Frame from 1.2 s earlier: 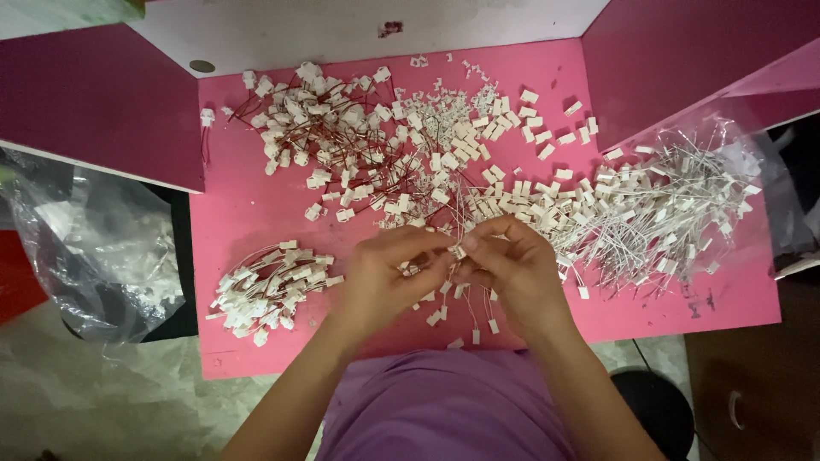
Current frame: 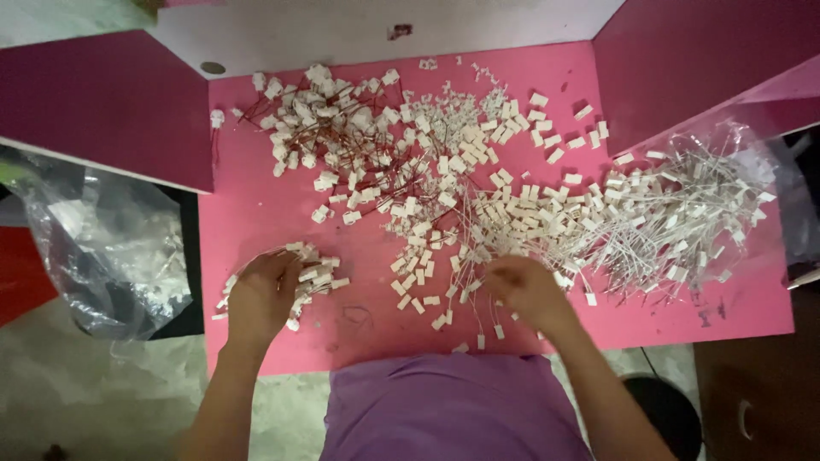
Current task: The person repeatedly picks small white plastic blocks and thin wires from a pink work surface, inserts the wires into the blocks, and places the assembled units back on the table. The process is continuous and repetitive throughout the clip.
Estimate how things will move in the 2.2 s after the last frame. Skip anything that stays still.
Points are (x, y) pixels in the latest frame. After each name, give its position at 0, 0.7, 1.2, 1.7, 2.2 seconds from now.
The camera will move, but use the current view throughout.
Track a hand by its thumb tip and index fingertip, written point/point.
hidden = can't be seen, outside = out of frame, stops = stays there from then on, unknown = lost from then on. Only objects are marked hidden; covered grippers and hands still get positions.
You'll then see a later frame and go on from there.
white plastic connector with red wires: hidden (427, 202) (445, 270) (456, 294) (461, 318)
left hand: (296, 261)/(295, 258) (417, 208)/(419, 213) (440, 237)/(457, 236) (444, 229)/(451, 235) (480, 268)/(483, 268)
right hand: (488, 275)/(489, 265) (457, 240)/(450, 240) (457, 260)/(445, 263) (464, 276)/(437, 297) (504, 242)/(495, 235)

